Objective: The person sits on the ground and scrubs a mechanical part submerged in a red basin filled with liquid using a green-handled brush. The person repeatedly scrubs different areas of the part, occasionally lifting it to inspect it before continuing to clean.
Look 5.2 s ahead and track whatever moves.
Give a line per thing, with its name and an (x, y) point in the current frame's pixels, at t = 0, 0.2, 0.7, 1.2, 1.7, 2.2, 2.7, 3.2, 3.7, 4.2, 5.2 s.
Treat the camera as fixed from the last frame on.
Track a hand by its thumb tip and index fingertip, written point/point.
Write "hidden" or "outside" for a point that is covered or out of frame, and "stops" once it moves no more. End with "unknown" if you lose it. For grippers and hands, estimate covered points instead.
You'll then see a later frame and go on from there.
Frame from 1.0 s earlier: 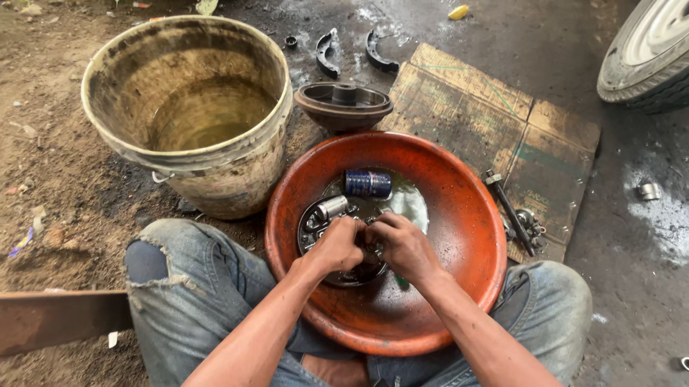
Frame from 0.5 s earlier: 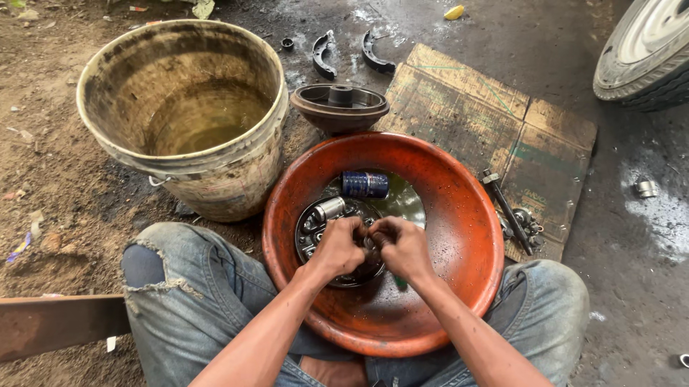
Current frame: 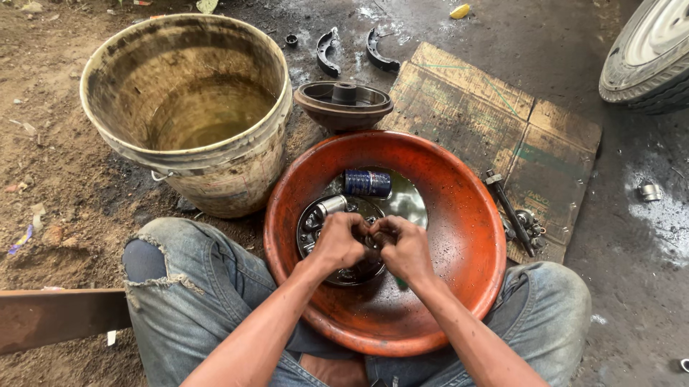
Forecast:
small metal piston: (369, 239) (369, 241) (367, 238) (368, 238) (364, 235) (366, 233) (404, 200) (395, 203) (382, 208) (390, 235) (379, 230)
left hand: (365, 249)/(366, 242) (375, 252)/(361, 242) (373, 245)/(357, 240) (372, 245)/(358, 238) (363, 252)/(363, 244) (372, 245)/(368, 228) (395, 219)/(400, 209) (394, 222)/(405, 209) (378, 211)/(381, 199) (391, 236)/(391, 243) (378, 245)/(380, 224)
right hand: (387, 241)/(374, 232) (385, 243)/(375, 234) (373, 234)/(370, 229) (377, 235)/(371, 229) (383, 235)/(369, 239) (416, 223)/(402, 214) (424, 205)/(424, 196) (434, 205)/(427, 193) (415, 216)/(412, 204) (399, 228)/(396, 225) (392, 233)/(390, 224)

